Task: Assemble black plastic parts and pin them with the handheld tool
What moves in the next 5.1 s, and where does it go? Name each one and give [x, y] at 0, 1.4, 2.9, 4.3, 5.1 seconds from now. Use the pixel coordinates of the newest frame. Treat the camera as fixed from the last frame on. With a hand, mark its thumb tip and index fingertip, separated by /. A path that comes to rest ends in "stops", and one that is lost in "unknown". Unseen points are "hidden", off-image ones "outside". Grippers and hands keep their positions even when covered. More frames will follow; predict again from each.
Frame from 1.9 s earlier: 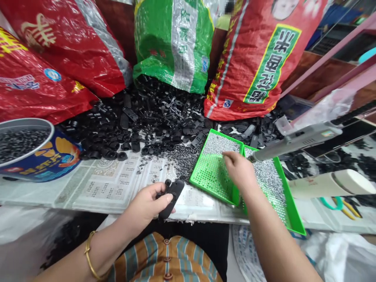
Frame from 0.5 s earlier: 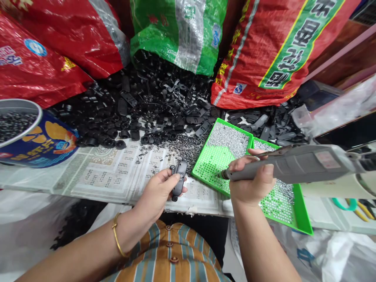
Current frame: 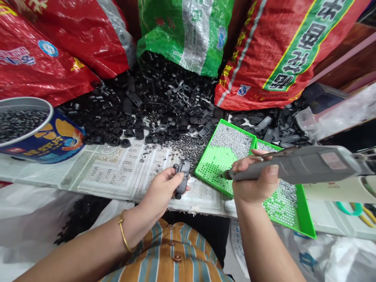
grey handheld electric driver: [294, 167] [265, 173] [289, 166] [269, 174] [275, 198]
oblong black plastic assembly: [182, 178] [183, 178] [182, 193] [185, 191] [181, 184]
left hand: [185, 172]/[182, 178] [186, 175]/[182, 182] [189, 179]/[188, 179] [191, 181]/[188, 178] [189, 175]/[187, 172]
right hand: [273, 165]/[256, 154] [237, 176]/[214, 167] [265, 166]/[247, 154] [256, 175]/[225, 163] [272, 193]/[252, 161]

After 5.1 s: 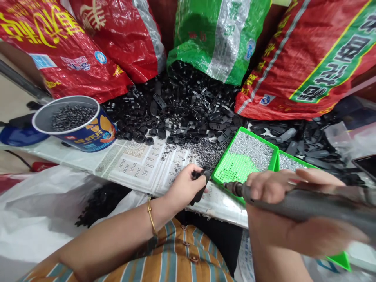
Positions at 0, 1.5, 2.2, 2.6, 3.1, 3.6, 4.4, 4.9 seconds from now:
grey handheld electric driver: [317, 206] [319, 182] [318, 183] [338, 195] [320, 185] [316, 201] hidden hidden
oblong black plastic assembly: [200, 186] [214, 170] [213, 171] [215, 177] [211, 179] [212, 178] [222, 185] [216, 188]
left hand: [210, 177]/[206, 175] [204, 178]/[202, 182] [205, 179]/[202, 181] [209, 184]/[206, 186] [209, 185]/[207, 187] [208, 185]/[206, 186] [208, 191]/[207, 192] [201, 200]/[199, 193]
right hand: [316, 200]/[290, 168] [290, 176]/[273, 166] [289, 178]/[271, 168] outside/[312, 171] [331, 186]/[278, 172] [297, 201]/[264, 189] unknown

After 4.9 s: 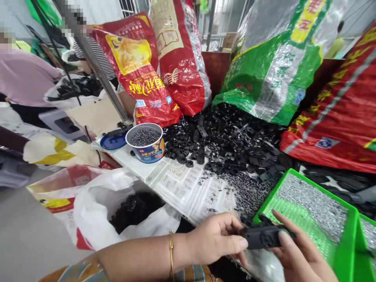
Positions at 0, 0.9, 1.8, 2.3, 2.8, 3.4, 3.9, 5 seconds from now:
grey handheld electric driver: hidden hidden [347, 228] [347, 228] outside hidden hidden hidden
oblong black plastic assembly: [264, 237] [181, 182] [201, 192] [216, 203] [240, 225] [261, 243] stops
round black plastic cap: hidden [193, 177] [209, 196] [222, 202] [242, 222] [263, 241] [263, 245] [270, 248]
left hand: [249, 243]/[243, 235] [178, 176]/[184, 179] [202, 192]/[206, 192] [216, 193]/[219, 199] [247, 220]/[244, 221] [267, 239]/[265, 240] [271, 244]/[262, 240] [271, 241]/[264, 246]
right hand: [275, 227]/[269, 211] [195, 180]/[195, 178] [205, 200]/[210, 198] [219, 211]/[222, 197] outside unknown

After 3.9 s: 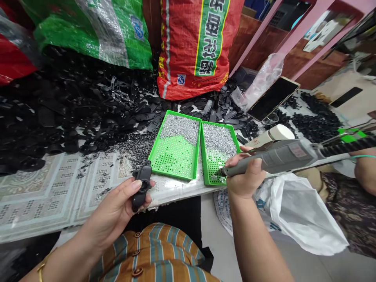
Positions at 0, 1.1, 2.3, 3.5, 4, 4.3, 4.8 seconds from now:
grey handheld electric driver: [274, 158] [147, 165] hidden hidden hidden [219, 132] [219, 132]
oblong black plastic assembly: [142, 186] [136, 186] [136, 186] outside hidden hidden hidden
black plastic jointed linkage: hidden hidden hidden hidden hidden [62, 116] [92, 194]
left hand: [142, 182]/[147, 180] [136, 181]/[141, 186] [134, 179]/[139, 189] outside [104, 134]/[102, 135] [45, 95]/[67, 108] [92, 187]/[95, 187]
right hand: [258, 160]/[244, 150] [189, 161]/[157, 146] [158, 190]/[142, 174] unknown

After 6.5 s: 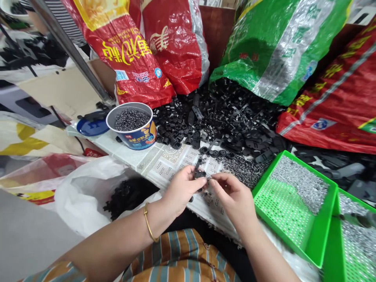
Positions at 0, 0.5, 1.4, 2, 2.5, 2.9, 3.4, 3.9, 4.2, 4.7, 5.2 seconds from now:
black plastic jointed linkage: [200, 175] [212, 184] [204, 184] [205, 192] [205, 194] [208, 197] [209, 199] [208, 195] [208, 196] stops
left hand: [208, 180]/[204, 175] [218, 202]/[220, 189] [204, 175]/[203, 174] [207, 183]/[205, 181] [208, 184]/[207, 184] [211, 186]/[207, 185] [213, 187]/[209, 186] [210, 185]/[207, 185] [210, 187]/[209, 186] [210, 189]/[209, 188] [212, 190]/[209, 188]
right hand: [212, 181]/[211, 181] [219, 177]/[218, 178] [210, 185]/[210, 188] [212, 179]/[214, 183] [211, 180]/[213, 185] [213, 183]/[216, 188] [215, 188]/[217, 193] [217, 189]/[220, 193] [214, 186]/[218, 189] stops

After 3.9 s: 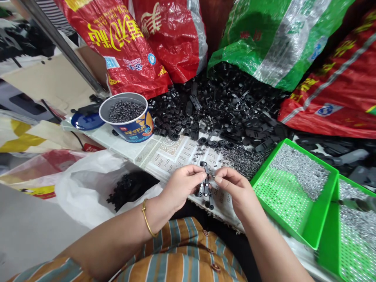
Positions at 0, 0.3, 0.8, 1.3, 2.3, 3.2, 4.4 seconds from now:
black plastic jointed linkage: [206, 185] [207, 186] [207, 187] [208, 188] [200, 171] [198, 166] [202, 167]
left hand: [208, 176]/[206, 175] [209, 177]/[208, 176] [209, 180]/[207, 178] [211, 180]/[207, 178] [204, 174]/[205, 171] [203, 166]/[200, 166] [205, 171]/[206, 170]
right hand: [216, 179]/[219, 183] [212, 176]/[217, 179] [212, 177]/[216, 179] [213, 177]/[218, 181] [206, 177]/[208, 188] [217, 164]/[217, 165] [212, 170]/[212, 174]

